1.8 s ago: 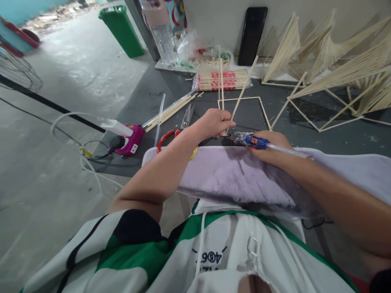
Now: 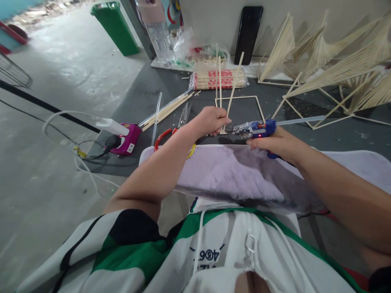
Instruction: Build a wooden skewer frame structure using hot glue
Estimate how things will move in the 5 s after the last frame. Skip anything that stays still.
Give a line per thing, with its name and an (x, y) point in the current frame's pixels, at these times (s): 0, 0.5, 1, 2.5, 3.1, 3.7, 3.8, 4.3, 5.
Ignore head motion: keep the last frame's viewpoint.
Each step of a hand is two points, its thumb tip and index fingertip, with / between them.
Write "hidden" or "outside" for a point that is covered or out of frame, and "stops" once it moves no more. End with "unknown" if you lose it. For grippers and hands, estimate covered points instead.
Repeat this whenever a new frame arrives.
blue hot glue gun: (257, 129) (268, 128) (285, 126) (334, 121) (321, 147) stops
wooden skewer: (233, 90) (231, 90) (233, 91) (231, 104) (231, 103) (241, 98) (243, 98) (239, 98) (233, 98)
left hand: (229, 122)/(221, 127) (229, 122)/(221, 126) (228, 124)/(221, 127) (227, 126)/(222, 130) (228, 127)/(223, 129) (222, 130)/(220, 125) (219, 134)/(215, 129) (214, 132)/(211, 131) (211, 132)/(209, 130)

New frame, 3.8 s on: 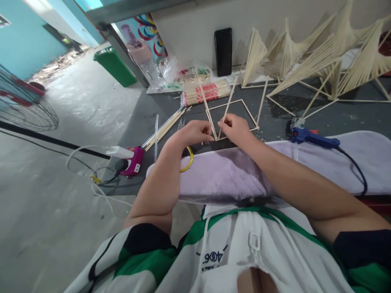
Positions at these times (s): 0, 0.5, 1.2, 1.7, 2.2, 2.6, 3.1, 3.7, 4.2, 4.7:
wooden skewer: (228, 106) (225, 106) (220, 107) stops
left hand: (213, 141)/(209, 138) (209, 140)/(206, 140) (207, 140)/(204, 139) (207, 139)/(205, 138) (205, 140)/(206, 136) (206, 137)/(207, 135) (206, 136)/(207, 136) (207, 138)/(207, 136) stops
right hand: (219, 123)/(220, 127) (213, 125)/(214, 131) (211, 126)/(211, 132) stops

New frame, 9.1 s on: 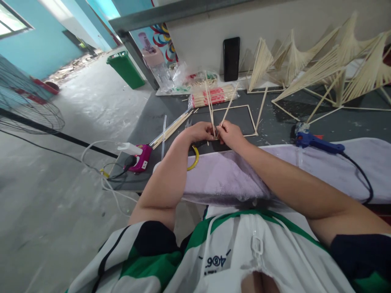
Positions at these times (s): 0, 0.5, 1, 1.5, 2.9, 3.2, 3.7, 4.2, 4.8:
left hand: (214, 141)/(216, 137) (214, 140)/(214, 137) (216, 140)/(217, 138) (213, 140)/(215, 137) (209, 134)/(211, 129) (208, 130)/(207, 129) (198, 114)/(195, 119) (213, 141)/(214, 137) (213, 141)/(214, 137)
right hand: (218, 128)/(217, 132) (217, 128)/(216, 132) (217, 128)/(216, 132) (217, 128)/(216, 131) (216, 129)/(216, 133) (217, 129)/(217, 132) (223, 134)/(218, 129) (219, 133)/(218, 133) (221, 132)/(219, 138)

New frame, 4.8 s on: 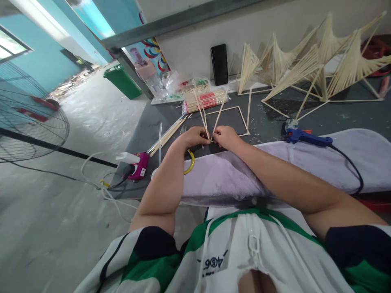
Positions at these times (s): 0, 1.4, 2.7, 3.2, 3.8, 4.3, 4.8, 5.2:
blue hot glue gun: (302, 136) (302, 136) (302, 136) (302, 136) (301, 134) (309, 127) (274, 134) (261, 144)
left hand: (208, 144)/(209, 140) (200, 131)/(197, 129) (215, 130)/(214, 134) (215, 134)/(213, 135) (213, 136)/(212, 138) stops
right hand: (214, 135)/(213, 140) (216, 136)/(213, 139) (213, 136)/(214, 141) (242, 136)/(236, 136) (315, 138)/(307, 126) (310, 137)/(313, 121) (277, 144)/(275, 134) (261, 153)/(258, 145)

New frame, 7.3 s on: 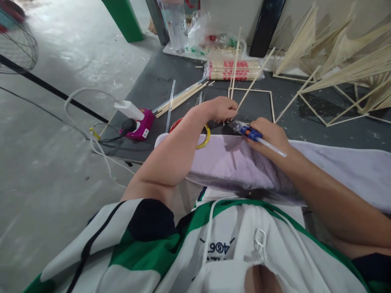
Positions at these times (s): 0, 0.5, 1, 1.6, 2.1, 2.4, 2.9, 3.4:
blue hot glue gun: (248, 131) hidden hidden (334, 149) stops
wooden skewer: (254, 82) (254, 85) (245, 90) (246, 87) (243, 95) stops
left hand: (232, 117)/(232, 121) (232, 119)/(230, 120) (232, 118)/(227, 119) (229, 119)/(229, 119) (219, 121)/(218, 114) (223, 125)/(220, 121) stops

